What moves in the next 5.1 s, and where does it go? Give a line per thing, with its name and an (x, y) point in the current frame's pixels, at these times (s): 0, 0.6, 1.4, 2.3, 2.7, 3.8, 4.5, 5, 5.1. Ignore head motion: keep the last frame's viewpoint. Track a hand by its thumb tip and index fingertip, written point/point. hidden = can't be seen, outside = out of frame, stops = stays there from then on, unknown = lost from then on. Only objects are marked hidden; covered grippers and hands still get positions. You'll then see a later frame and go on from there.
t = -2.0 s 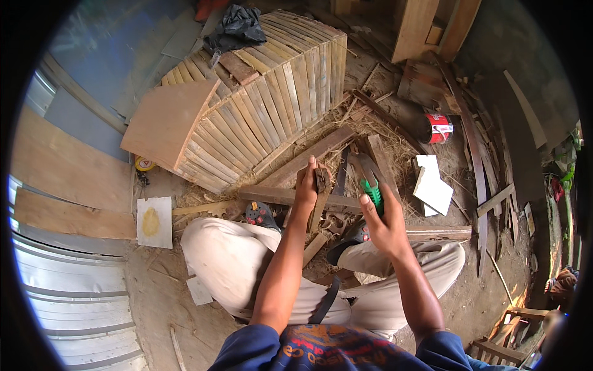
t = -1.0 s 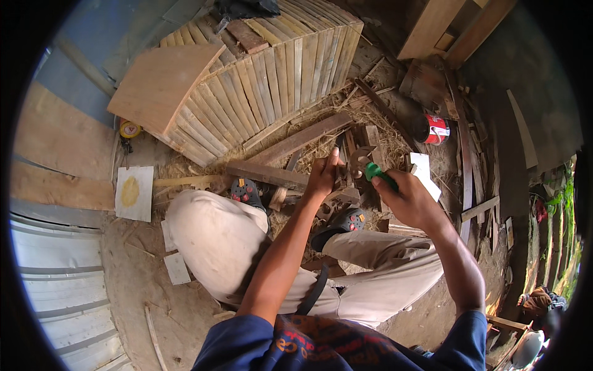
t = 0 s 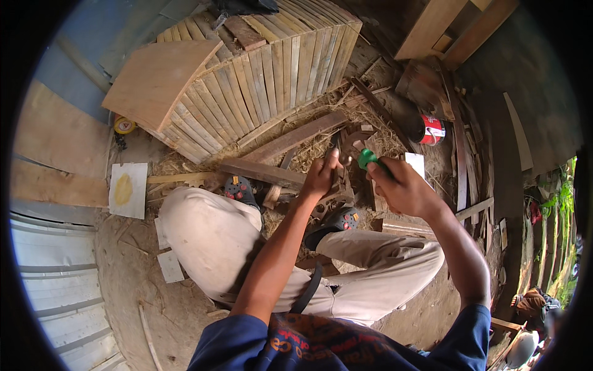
claw hammer with green handle: (369, 160) (380, 155) (370, 173) (379, 157) (376, 171) (309, 163) (295, 173) (283, 165) (283, 169)
short wooden piece with nails: (335, 165) (336, 168) (338, 168) (340, 173) (343, 178) (273, 189) (266, 187) (263, 189) (260, 190)
left hand: (335, 151)/(340, 171) (338, 152)/(342, 174) (338, 153)/(341, 173) (346, 158)/(348, 180) (349, 159)/(349, 180) (253, 160)/(263, 163) (241, 165)/(249, 174) (244, 157)/(245, 152) (242, 158)/(244, 154)
right hand: (374, 159)/(380, 176) (379, 163)/(383, 182) (376, 174)/(384, 186) (388, 163)/(387, 179) (383, 174)/(390, 186) (290, 174)/(303, 168) (292, 178)/(293, 182) (273, 176)/(280, 169) (272, 179)/(278, 172)

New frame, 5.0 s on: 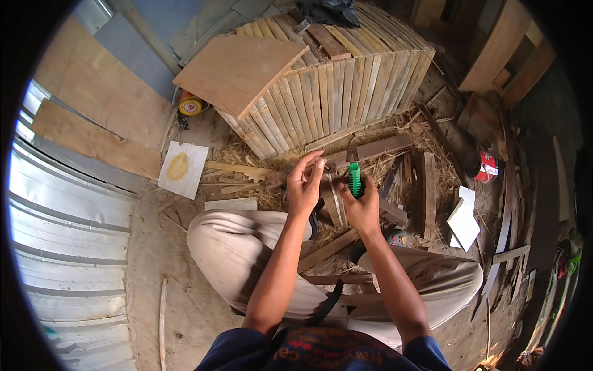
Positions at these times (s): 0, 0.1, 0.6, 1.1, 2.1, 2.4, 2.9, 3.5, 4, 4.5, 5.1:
claw hammer with green handle: (354, 176) (352, 180) (369, 173) (348, 155) (344, 164) (352, 144) (344, 161) (351, 155) (350, 160) (353, 144) (357, 150)
left hand: (320, 161)/(321, 157) (318, 162)/(320, 158) (322, 163)/(321, 159) (335, 169)/(334, 165) (339, 175)/(338, 169) (336, 170)/(337, 166) (340, 172)/(340, 168) (342, 173)/(343, 169) stops
right hand: (342, 185)/(350, 180) (340, 188)/(346, 183) (361, 179)/(357, 183) (356, 166)/(366, 173) (355, 170)/(361, 169) (360, 157)/(368, 157) (354, 171)/(361, 164) (360, 163)/(371, 165) (359, 169)/(369, 164) (360, 167)/(366, 163) (363, 169)/(368, 168)

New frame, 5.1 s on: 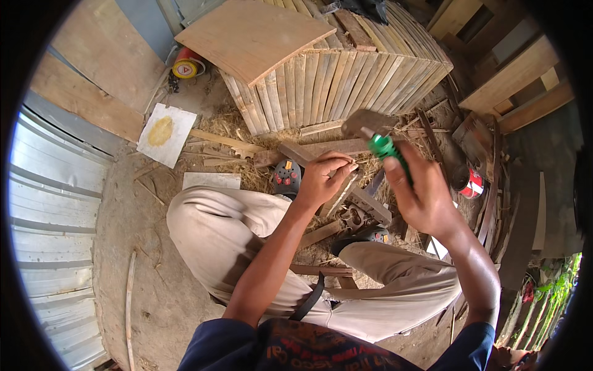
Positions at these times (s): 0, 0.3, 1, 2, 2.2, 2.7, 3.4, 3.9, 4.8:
claw hammer with green handle: (384, 147) (375, 158) (371, 159) (379, 162) (384, 153) (396, 158) (413, 173) (406, 189) (408, 202)
short wooden piece with nails: (340, 193) (341, 193) (342, 193) (343, 193) (345, 193) (349, 190) (360, 198) (363, 198) (357, 194)
left hand: (352, 168)/(351, 164) (351, 168)/(351, 165) (352, 170)/(354, 166) (351, 169)/(352, 165) (355, 169)/(354, 165) (361, 180)/(354, 161) (371, 194)/(366, 177) (372, 196)/(367, 180) (369, 187)/(364, 172)
right hand: (388, 168)/(390, 168) (383, 169)/(386, 169) (382, 168)/(386, 169) (386, 173)/(388, 173) (392, 167)/(392, 162) (404, 173)/(404, 171) (417, 194)/(422, 199) (408, 205)/(413, 205) (403, 216)/(410, 207)

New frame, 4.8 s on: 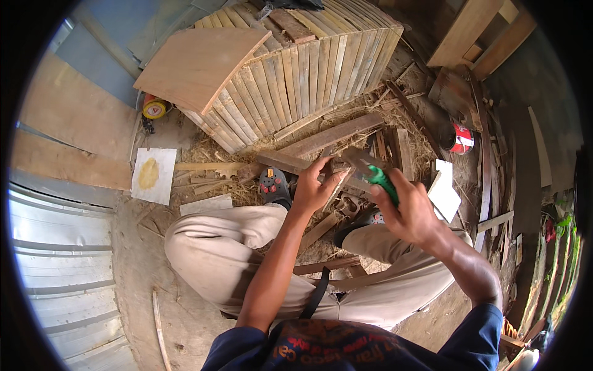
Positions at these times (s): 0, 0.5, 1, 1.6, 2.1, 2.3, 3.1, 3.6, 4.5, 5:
claw hammer with green handle: (379, 179) (374, 197) (340, 198) (343, 197) (335, 190) (340, 184) (340, 190) (340, 187) (358, 188) (371, 161)
short wooden piece with nails: (335, 184) (326, 184) (318, 187) (324, 185) (320, 176) (323, 177) (325, 178) (321, 182) (316, 180) (337, 180)
left hand: (343, 174)/(336, 161) (330, 168)/(325, 156) (309, 163)/(318, 157) (317, 160)/(326, 157) (303, 138)/(323, 145) (311, 131)/(325, 139) (316, 130)/(330, 147) (307, 130)/(320, 143) (298, 142)/(314, 155) (334, 158)/(341, 173)
right hand: (376, 194)/(383, 183) (372, 207)/(381, 195) (341, 203)/(352, 210) (352, 196)/(366, 210) (338, 192)/(343, 201) (345, 183)/(347, 187) (337, 198)/(344, 202) (338, 189)/(345, 195) (358, 200)/(360, 206) (378, 157)/(382, 177)

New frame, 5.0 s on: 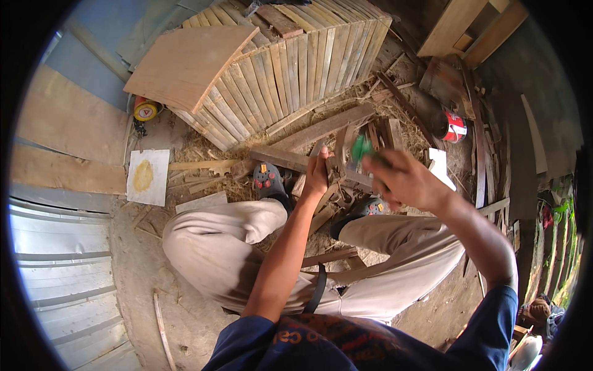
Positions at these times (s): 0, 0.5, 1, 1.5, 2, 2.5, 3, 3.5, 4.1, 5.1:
claw hammer with green handle: (362, 151) (381, 133) (373, 189) (346, 211) (349, 200) (342, 198) (336, 198) (351, 200) (337, 190) (331, 197)
short wooden piece with nails: (330, 172) (338, 177) (315, 176) (324, 178) (328, 177) (320, 176) (321, 173) (329, 174) (315, 171) (318, 170)
left hand: (326, 150)/(334, 165) (333, 152)/(340, 164) (301, 139)/(316, 156) (310, 139)/(321, 157) (318, 137)/(323, 158) (303, 134)/(313, 152) (306, 137)/(319, 154) (322, 132)/(324, 152) (299, 128)/(313, 140) (302, 136)/(317, 150)
right hand: (369, 146)/(375, 167) (381, 152)/(387, 173) (367, 194)/(369, 205) (343, 214)/(349, 227) (346, 206)/(353, 222) (340, 204)/(346, 218) (331, 205)/(338, 206) (344, 200)/(350, 210) (329, 197)/(336, 204) (323, 209)/(333, 210)

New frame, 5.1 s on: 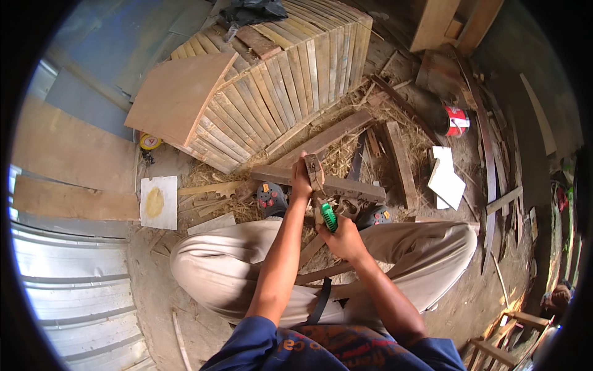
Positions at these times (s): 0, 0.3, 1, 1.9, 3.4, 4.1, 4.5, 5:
claw hammer with green handle: (327, 213) (327, 212) (326, 218) (333, 237) (350, 218) (364, 219) (369, 216) (349, 189)
short wooden piece with nails: (316, 185) (313, 185) (309, 189) (301, 189) (327, 199) (346, 192) (348, 194) (319, 193)
left hand: (296, 153)/(313, 165) (290, 156)/(307, 165) (289, 155)/(304, 165) (269, 158)/(287, 162) (314, 166)/(314, 180) (341, 179)/(348, 181) (348, 182)/(344, 186) (306, 161)/(317, 157)
right hand: (320, 226)/(331, 225) (319, 225)/(331, 224) (315, 230)/(326, 227) (325, 247)/(340, 250) (347, 217)/(347, 228) (359, 209)/(360, 228) (364, 206)/(363, 223) (344, 199)/(348, 206)

